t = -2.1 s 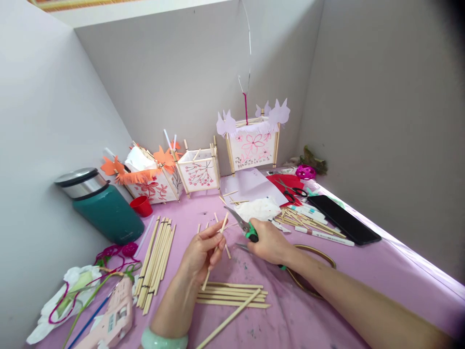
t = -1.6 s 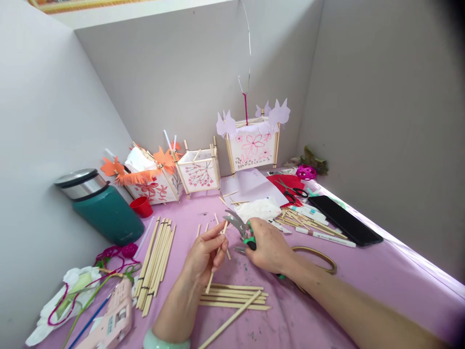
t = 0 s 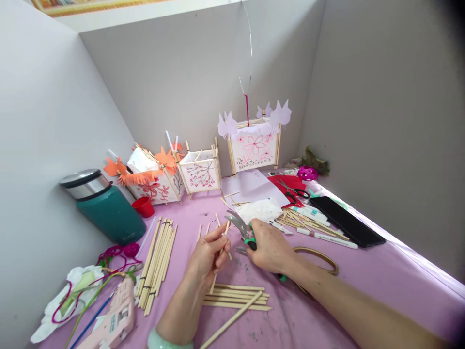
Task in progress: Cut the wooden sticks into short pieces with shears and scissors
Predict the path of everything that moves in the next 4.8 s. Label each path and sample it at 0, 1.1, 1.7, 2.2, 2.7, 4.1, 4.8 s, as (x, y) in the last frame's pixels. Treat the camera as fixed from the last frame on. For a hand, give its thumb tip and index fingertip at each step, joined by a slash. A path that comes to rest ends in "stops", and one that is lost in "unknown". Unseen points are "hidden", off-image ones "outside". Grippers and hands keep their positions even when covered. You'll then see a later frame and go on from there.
green-handled pruning shears: (249, 238) (250, 231) (249, 238) (249, 238) (250, 235) (271, 211) (264, 219)
short wooden stick: (219, 258) (219, 254) (219, 257) (218, 258) (219, 255) (205, 244) (201, 252)
left hand: (231, 237)/(230, 224) (229, 234)/(231, 221) (228, 235)/(230, 223) (229, 234)/(225, 221) (229, 234)/(227, 221) (203, 239)/(204, 237) (201, 233)/(202, 233)
right hand: (248, 245)/(250, 236) (248, 239)/(250, 231) (250, 246)/(251, 235) (249, 246)/(251, 235) (250, 243)/(251, 235) (260, 210)/(259, 214) (254, 229)/(251, 215)

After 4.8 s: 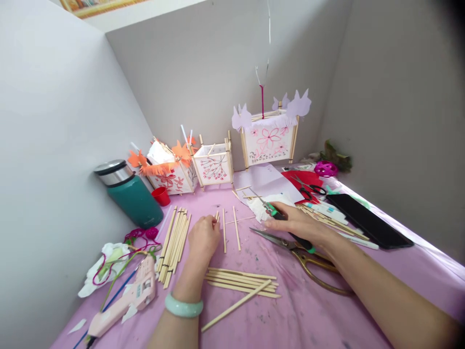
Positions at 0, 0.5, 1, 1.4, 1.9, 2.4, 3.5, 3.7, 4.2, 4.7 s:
green-handled pruning shears: (275, 212) (276, 209) (279, 206) (280, 203) (274, 212) (266, 218) (264, 224) (262, 227) stops
short wooden stick: hidden (184, 237) (192, 227) (226, 228) (229, 229) (228, 228) (234, 242) (233, 249) (230, 250) (229, 250)
left hand: (213, 222)/(214, 223) (188, 231)/(187, 229) (198, 220)/(198, 221) (229, 217)/(228, 222) (235, 224)/(232, 223) (233, 227)/(234, 210) (246, 226)/(242, 214) (244, 225)/(241, 214) (241, 224)/(242, 217) (239, 225)/(241, 220)
right hand: (265, 221)/(263, 208) (267, 215)/(266, 209) (269, 211)/(269, 208) (271, 207)/(272, 208) (263, 219)/(264, 209) (258, 228)/(259, 213) (259, 229)/(262, 213) (259, 234)/(260, 218) (255, 235)/(259, 222) (255, 236)/(258, 222)

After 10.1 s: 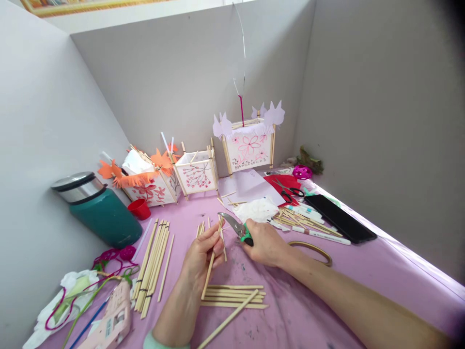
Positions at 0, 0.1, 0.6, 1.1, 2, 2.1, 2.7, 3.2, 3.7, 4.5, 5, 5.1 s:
green-handled pruning shears: (246, 235) (244, 236) (244, 237) (244, 232) (259, 224) (262, 222) (252, 227) (251, 229) (250, 232) stops
short wooden stick: (211, 260) (212, 260) (214, 261) (213, 255) (222, 236) (218, 240) (216, 245) (213, 245) (218, 253) (224, 256) (220, 254) (218, 255)
left hand: (223, 233)/(226, 222) (223, 231)/(225, 221) (226, 231)/(222, 221) (223, 229)/(224, 220) (209, 227)/(217, 233) (212, 225)/(218, 236) (224, 234)/(219, 227) (220, 234)/(220, 219) (226, 233)/(230, 221) (233, 235)/(233, 223) (229, 235)/(230, 224) (227, 236)/(230, 225)
right hand: (242, 242)/(246, 235) (240, 242)/(245, 235) (243, 246)/(245, 235) (241, 240)/(247, 233) (246, 226)/(251, 221) (248, 222)/(253, 217) (246, 234)/(250, 227) (246, 236)/(251, 230) (246, 238)/(250, 231) (246, 243)/(249, 233) stops

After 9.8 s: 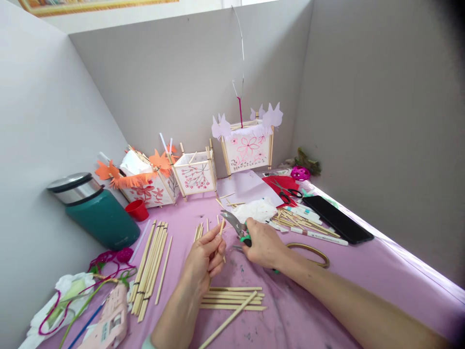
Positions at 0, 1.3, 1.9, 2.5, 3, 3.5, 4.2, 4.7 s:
short wooden stick: (214, 254) (216, 251) (202, 253) (202, 253) (202, 253) hidden hidden hidden
short wooden stick: (164, 269) (164, 269) (164, 269) (164, 264) (189, 244) (206, 249) (212, 253) (220, 265)
left hand: (225, 235)/(226, 224) (225, 234)/(225, 222) (182, 237)/(183, 230) (172, 249)/(170, 243) (191, 223)/(193, 217) (208, 231)/(211, 223) (217, 232)/(217, 226) (225, 236)/(229, 236)
right hand: (244, 244)/(246, 233) (243, 240)/(245, 232) (242, 239)/(244, 223) (243, 239)/(245, 224) (243, 239)/(243, 222) (242, 243)/(242, 224) (243, 243)/(241, 224) (244, 247)/(237, 227)

